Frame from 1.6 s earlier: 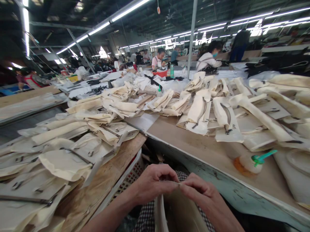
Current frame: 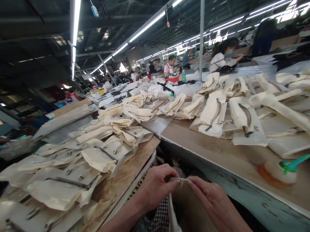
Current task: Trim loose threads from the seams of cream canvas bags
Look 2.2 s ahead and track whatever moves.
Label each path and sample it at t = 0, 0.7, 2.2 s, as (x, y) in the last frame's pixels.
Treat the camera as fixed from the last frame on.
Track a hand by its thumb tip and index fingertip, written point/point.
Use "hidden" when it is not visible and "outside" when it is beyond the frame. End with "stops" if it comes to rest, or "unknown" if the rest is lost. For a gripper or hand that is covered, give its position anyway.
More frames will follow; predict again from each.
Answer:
left hand: (176, 182)/(180, 184) (176, 189)/(181, 185) (172, 186)/(179, 188)
right hand: (189, 183)/(184, 190) (188, 188)/(182, 194) (190, 179)/(191, 187)

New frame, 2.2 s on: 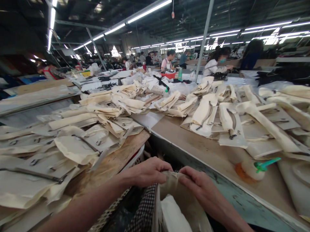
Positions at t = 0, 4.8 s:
left hand: (161, 182)/(168, 184) (178, 184)/(171, 182)

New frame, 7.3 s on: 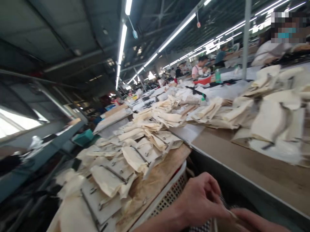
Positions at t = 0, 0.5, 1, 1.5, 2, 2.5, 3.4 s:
cream canvas bag: (226, 224) (225, 230) outside outside outside outside outside

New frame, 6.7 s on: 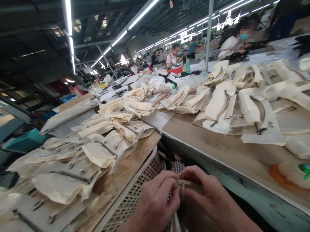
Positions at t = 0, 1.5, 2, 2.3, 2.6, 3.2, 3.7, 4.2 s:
cream canvas bag: (186, 214) (185, 219) (184, 219) (182, 219) (180, 219) (183, 214) stops
left hand: (172, 188)/(178, 194) (171, 190)/(177, 198) (177, 189)/(179, 190) (173, 187)/(177, 194) (173, 191)/(175, 195) (178, 191)/(173, 192) (176, 191)/(176, 189) (176, 193)/(173, 190)
right hand: (184, 192)/(181, 185) (189, 185)/(185, 192) (186, 185)/(183, 191) (185, 185)/(182, 191) (185, 189)/(182, 194) (181, 187)/(183, 191) (179, 189)/(177, 193) (177, 189)/(180, 195)

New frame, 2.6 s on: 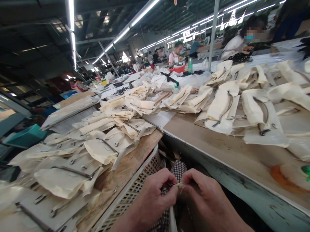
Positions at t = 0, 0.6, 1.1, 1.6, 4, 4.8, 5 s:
cream canvas bag: (182, 216) (185, 211) (186, 210) (184, 211) (187, 205) (183, 217) (183, 217)
left hand: (175, 188)/(178, 193) (180, 189)/(175, 189) (179, 189)/(179, 186) (178, 191)/(176, 188) (182, 190)/(185, 179) (175, 189)/(177, 199) (177, 188)/(181, 196)
right hand: (187, 187)/(185, 191) (183, 185)/(186, 189) (182, 187)/(180, 190) (180, 186)/(182, 193) unknown

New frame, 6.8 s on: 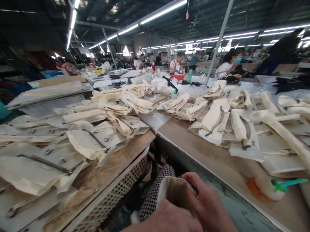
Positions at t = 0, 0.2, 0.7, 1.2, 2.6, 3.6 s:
cream canvas bag: (175, 197) (180, 198) (179, 214) (181, 214) (184, 217) (182, 216)
left hand: outside (187, 220)/(185, 224) (177, 183)/(180, 184) (180, 182)/(184, 187) (178, 186)/(182, 191) (176, 185)/(179, 187)
right hand: (188, 188)/(182, 183) (186, 188)/(182, 182) (185, 186)/(184, 183) (187, 186)/(187, 183) (192, 187)/(185, 187) (190, 186)/(187, 190)

